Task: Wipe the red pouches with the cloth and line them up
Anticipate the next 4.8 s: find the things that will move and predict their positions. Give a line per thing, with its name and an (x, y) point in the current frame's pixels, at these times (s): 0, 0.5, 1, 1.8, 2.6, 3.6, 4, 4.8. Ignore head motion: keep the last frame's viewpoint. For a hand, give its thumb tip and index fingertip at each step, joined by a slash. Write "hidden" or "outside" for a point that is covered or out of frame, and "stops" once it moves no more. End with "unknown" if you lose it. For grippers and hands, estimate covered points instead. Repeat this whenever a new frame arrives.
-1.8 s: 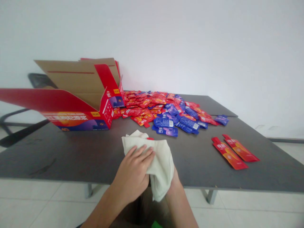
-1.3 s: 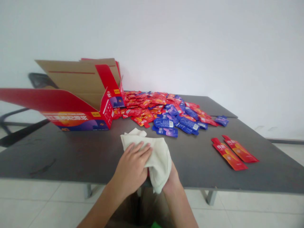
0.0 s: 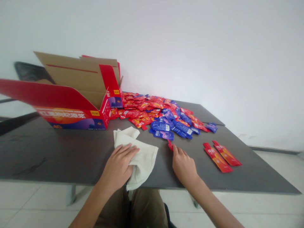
white cloth: (136, 155) (153, 142) (169, 154) (167, 152) (163, 153) (137, 152) (134, 150) (134, 151)
red pouch: (171, 148) (170, 156) hidden hidden hidden (163, 149) (179, 147) (193, 158)
left hand: (127, 165)/(140, 150) (142, 141)/(153, 126) (167, 163)/(174, 157) (168, 164)/(176, 156) (169, 166)/(177, 157) (129, 153)/(140, 143) (126, 157)/(137, 149) (126, 158)/(137, 150)
right hand: (176, 155)/(173, 146) (171, 165)/(174, 151) (173, 167)/(179, 150) (173, 167)/(177, 150) (173, 168)/(174, 152) (168, 160)/(168, 153) (182, 150)/(178, 150) (192, 164)/(191, 155)

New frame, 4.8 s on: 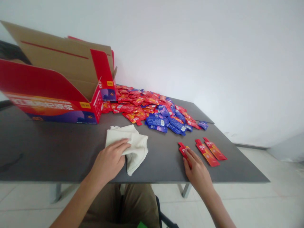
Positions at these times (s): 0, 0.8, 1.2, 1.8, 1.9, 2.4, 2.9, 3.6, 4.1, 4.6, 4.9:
white cloth: (129, 146) (130, 146) (129, 147) (126, 146) (125, 146) (119, 152) (117, 153) (115, 152) (118, 148) (149, 139) (148, 148)
red pouch: (185, 153) (194, 150) (199, 154) stops
red pouch: (131, 118) (131, 118) (131, 118) (129, 116) (128, 116) (142, 135) (153, 147) (146, 151) (146, 151) (145, 156) (144, 157)
left hand: (120, 154)/(131, 146) (119, 155)/(132, 146) (118, 156)/(131, 148) (116, 157)/(128, 149) (117, 157)/(128, 149) (103, 165)/(120, 154) (102, 164)/(118, 152) (101, 165)/(118, 153) (112, 157)/(123, 146) (130, 144)/(144, 134) (138, 161)/(153, 151)
right hand: (185, 159)/(185, 150) (192, 151)/(192, 145) (164, 129)/(161, 123) (132, 121)/(132, 118) (132, 121)/(132, 118) (156, 141)/(145, 133) (167, 146)/(166, 137) (142, 155)/(143, 135) (146, 165)/(148, 142) (145, 164)/(145, 146) (147, 163)/(141, 155)

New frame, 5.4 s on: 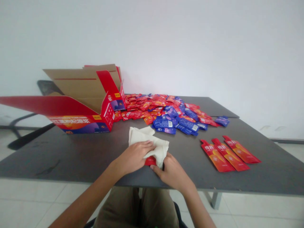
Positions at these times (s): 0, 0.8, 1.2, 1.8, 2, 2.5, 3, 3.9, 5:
white cloth: (149, 144) (148, 141) (148, 144) (147, 145) (147, 148) (147, 144) (146, 141) (147, 141) (146, 150)
red pouch: (151, 161) (152, 159) (153, 161) (151, 163) (152, 138) (152, 162) (151, 159) (152, 159) (152, 139)
left hand: (144, 155)/(157, 148) (143, 154)/(156, 146) (142, 157)/(156, 148) (142, 159)/(156, 149) (141, 161)/(156, 151) (142, 157)/(155, 148) (143, 155)/(155, 146) (143, 155)/(156, 146) (143, 162)/(157, 152)

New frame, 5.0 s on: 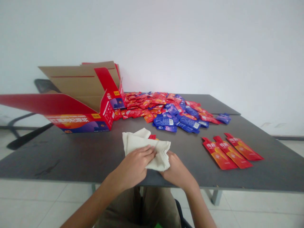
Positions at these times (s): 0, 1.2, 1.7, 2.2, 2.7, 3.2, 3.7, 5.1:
white cloth: (146, 149) (145, 141) (146, 147) (146, 148) (145, 148) (125, 147) (121, 145) (141, 148)
red pouch: (152, 137) (152, 159) (152, 137) (152, 137) (152, 137) (150, 150) (148, 142) (140, 171)
left hand: (144, 160)/(158, 151) (143, 154)/(155, 144) (143, 159)/(157, 149) (144, 160)/(158, 151) (143, 159)/(157, 149) (115, 156)/(127, 140) (115, 158)/(127, 148) (140, 157)/(150, 150)
right hand: (157, 164)/(150, 158) (156, 164)/(151, 154) (157, 165)/(151, 157) (157, 164)/(150, 158) (156, 164)/(151, 158) (152, 166)/(156, 142) (149, 152)/(149, 142) (149, 173)/(144, 165)

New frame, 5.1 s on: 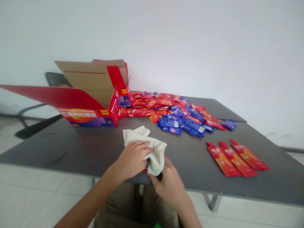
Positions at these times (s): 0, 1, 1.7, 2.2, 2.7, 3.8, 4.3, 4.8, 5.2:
white cloth: (146, 148) (145, 149) (143, 155) (143, 156) (143, 156) (144, 145) (143, 147) (142, 149) (142, 145)
red pouch: (145, 170) (149, 169) (150, 141) (151, 141) (151, 141) (151, 167) (149, 167) (149, 168) (151, 167)
left hand: (145, 156)/(155, 150) (144, 161)/(154, 152) (143, 166)/(155, 155) (144, 167)/(156, 155) (143, 167)/(155, 156) (145, 157)/(153, 148) (145, 160)/(153, 150) (143, 161)/(153, 151) (144, 158)/(152, 148)

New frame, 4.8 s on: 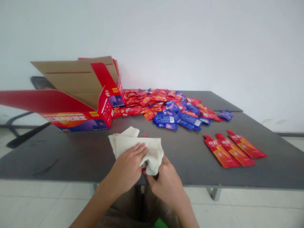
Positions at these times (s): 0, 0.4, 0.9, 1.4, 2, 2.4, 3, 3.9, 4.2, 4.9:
white cloth: (138, 149) (137, 144) (128, 141) (116, 140) (116, 140) (115, 140) (115, 140) (116, 141) (117, 141) (119, 143)
red pouch: (144, 168) (146, 167) (145, 164) (142, 144) (196, 150) (199, 153) (197, 146) (188, 145) (188, 145) hidden
left hand: (139, 161)/(149, 149) (139, 157)/(148, 146) (127, 148)/(136, 137) (114, 154)/(125, 142) (114, 155)/(124, 143) (114, 155)/(124, 143) (113, 155)/(124, 143) (112, 157)/(125, 143) stops
right hand: (151, 172)/(144, 164) (150, 171)/(145, 161) (148, 171)/(149, 149) (140, 157)/(143, 143) (193, 144)/(191, 142) (202, 146)/(204, 136) (199, 152)/(197, 143) (184, 143)/(183, 132) (139, 116)/(137, 109) (130, 115)/(130, 108)

